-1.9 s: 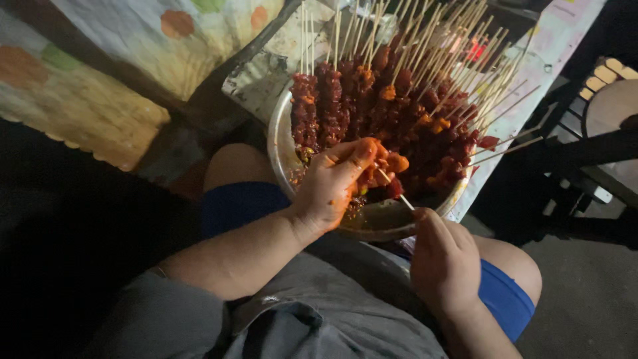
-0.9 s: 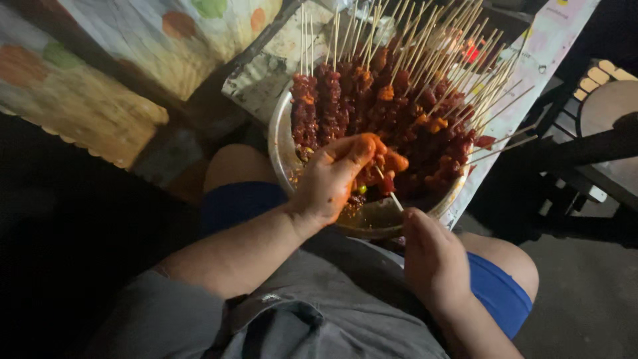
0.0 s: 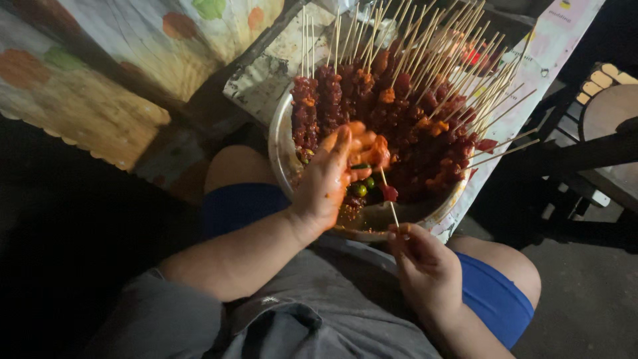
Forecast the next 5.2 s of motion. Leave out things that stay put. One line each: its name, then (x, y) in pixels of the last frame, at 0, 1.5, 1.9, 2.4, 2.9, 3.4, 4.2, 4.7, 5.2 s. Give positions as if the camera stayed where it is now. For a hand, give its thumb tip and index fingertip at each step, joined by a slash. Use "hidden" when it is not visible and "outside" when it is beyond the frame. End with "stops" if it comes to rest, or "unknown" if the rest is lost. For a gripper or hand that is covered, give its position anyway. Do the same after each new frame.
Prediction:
bamboo skewer with red meat: (389, 193) (388, 201) (385, 199) (390, 202) (391, 203) (387, 207) (396, 201) (397, 198) (392, 201)
left hand: (347, 133)/(369, 133) (358, 132)/(381, 135) (357, 128)/(379, 144) (363, 135)/(381, 156) (362, 133)/(385, 150) (367, 141)/(387, 151) (365, 137)/(394, 168) (373, 150)/(391, 147) (380, 181)/(381, 164)
right hand: (389, 240)/(390, 234) (397, 249)/(394, 239) (396, 248)/(394, 238) (399, 247)/(399, 237) (399, 248)/(400, 239) (398, 251)/(399, 241) (402, 245)/(401, 239) (405, 245)/(404, 236) (402, 247)/(400, 239)

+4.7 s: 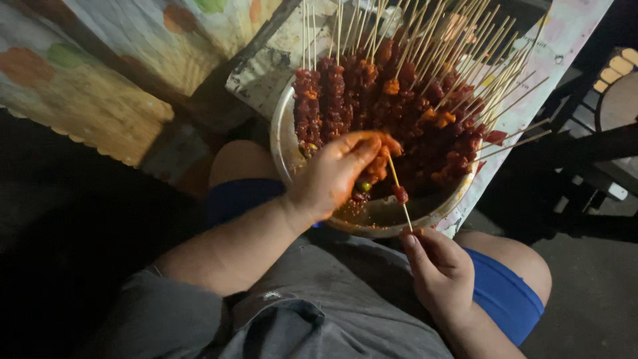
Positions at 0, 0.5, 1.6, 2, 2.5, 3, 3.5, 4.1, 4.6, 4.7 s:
bamboo skewer with red meat: (400, 193) (395, 197) (396, 188) (395, 191) (395, 202) (392, 203) (394, 206) (388, 200) (393, 202) (392, 204)
orange marinated meat chunk: (383, 148) (382, 158) (383, 149) (379, 153) (371, 137) (372, 148) (389, 158) (379, 150) (386, 158) (386, 161)
left hand: (373, 145)/(392, 142) (381, 177)/(382, 159) (380, 153)/(402, 161) (392, 164)/(405, 159) (379, 147)/(397, 133) (364, 138)/(392, 153) (380, 154)/(401, 166) (367, 137)/(388, 146) (374, 150)/(396, 161) (379, 155)/(397, 168)
right hand: (408, 241)/(408, 232) (405, 244)/(403, 235) (399, 235)/(399, 229) (397, 240)/(397, 233) (407, 248)/(399, 243) stops

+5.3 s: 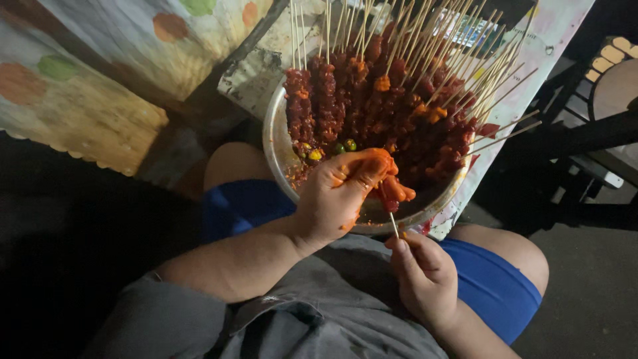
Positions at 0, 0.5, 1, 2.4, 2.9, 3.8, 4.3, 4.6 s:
bamboo skewer with red meat: (390, 204) (381, 198) (377, 191) (389, 191) (381, 192) (381, 191) (380, 180) (383, 181)
orange marinated meat chunk: (385, 166) (372, 158) (370, 154) (381, 155) (380, 148) (385, 156) (384, 142) (388, 151)
left hand: (376, 162)/(394, 172) (359, 150)/(377, 151) (360, 143)/(380, 158) (374, 151)/(393, 154) (370, 132)/(381, 155) (380, 138)/(393, 163) (378, 130)/(393, 151) (381, 130)/(400, 157)
right hand: (398, 246)/(391, 246) (399, 249)/(395, 243) (403, 239)/(395, 243) (407, 227)/(392, 228) (392, 237)/(387, 234) (388, 229)/(385, 224) (386, 225)/(389, 228) (388, 223)/(387, 219)

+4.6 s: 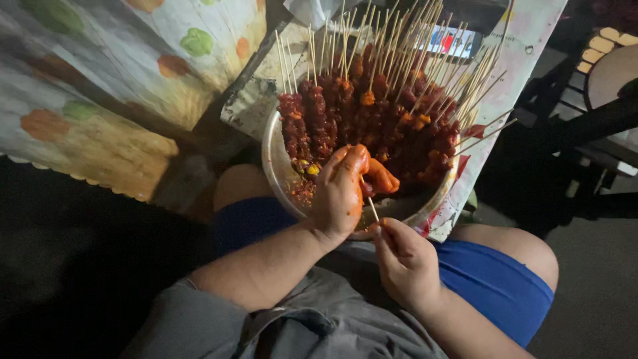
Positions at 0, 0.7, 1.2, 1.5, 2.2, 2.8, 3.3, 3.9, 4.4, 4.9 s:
bamboo skewer with red meat: (367, 190) (361, 193) (366, 192) (377, 187) (376, 190) (375, 183) (374, 184) (387, 182) (380, 189) (383, 189)
orange marinated meat chunk: (364, 162) (358, 160) (359, 158) (371, 153) (374, 154) (376, 152) (372, 152) (377, 149) (371, 156) (344, 125)
left hand: (355, 144)/(376, 166) (351, 147)/(374, 174) (349, 143)/(367, 166) (361, 148)/(379, 145) (363, 134)/(378, 158) (364, 137)/(381, 161) (360, 138)/(378, 163) (367, 161)/(377, 149) (366, 170)/(361, 157) (348, 145)/(348, 136)
right hand: (375, 230)/(374, 226) (370, 230)/(367, 232) (378, 233)/(381, 227) (386, 229)/(386, 227) (375, 221)/(378, 224) (380, 224)/(381, 226) (380, 224)/(384, 229) (394, 225)/(389, 225) (387, 228)/(384, 227) (391, 236)/(391, 232)

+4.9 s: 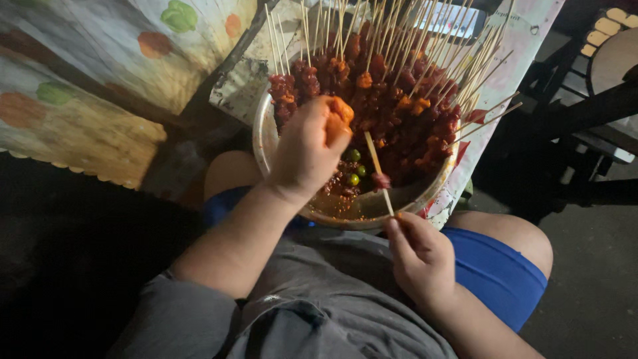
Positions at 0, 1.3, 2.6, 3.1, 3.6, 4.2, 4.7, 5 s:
orange marinated meat chunk: (341, 111) (357, 134) (363, 140) (384, 155) (378, 163) (382, 182) stops
left hand: (345, 132)/(345, 123) (344, 121)/(367, 135) (347, 136)/(371, 139) (382, 163)/(394, 176) (373, 155)/(393, 158) (375, 173)/(386, 160) (310, 153)/(307, 142) (328, 193)/(337, 192)

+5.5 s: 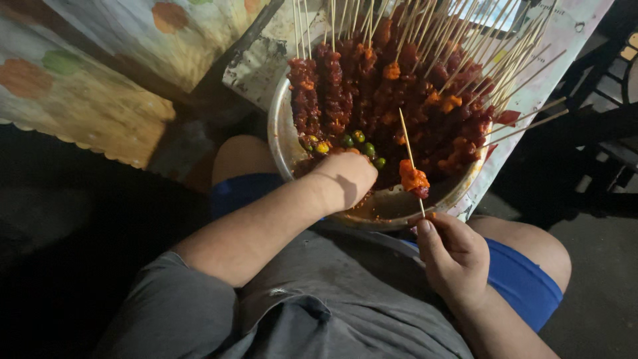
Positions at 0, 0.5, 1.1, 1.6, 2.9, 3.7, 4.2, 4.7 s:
bamboo skewer with red meat: (415, 177) (418, 177) (413, 178) (415, 178) (412, 178) (405, 179) (393, 184) (387, 184)
orange marinated meat chunk: (412, 176) (416, 176) (410, 177) (412, 176) (409, 176) (403, 177) (391, 183) (387, 183)
left hand: (356, 179)/(358, 180) (343, 138)/(342, 129) (315, 154)/(318, 151) (318, 148)/(318, 141) (323, 143)/(324, 135) (345, 120)/(355, 108) (345, 108)/(358, 106) (352, 116)/(359, 106)
right hand: (423, 227)/(418, 219) (425, 225)/(421, 217) (423, 225)/(416, 216) (425, 226)/(419, 215) (422, 226)/(416, 217) (417, 226)/(412, 220) (409, 228)/(405, 222) (406, 227)/(403, 219)

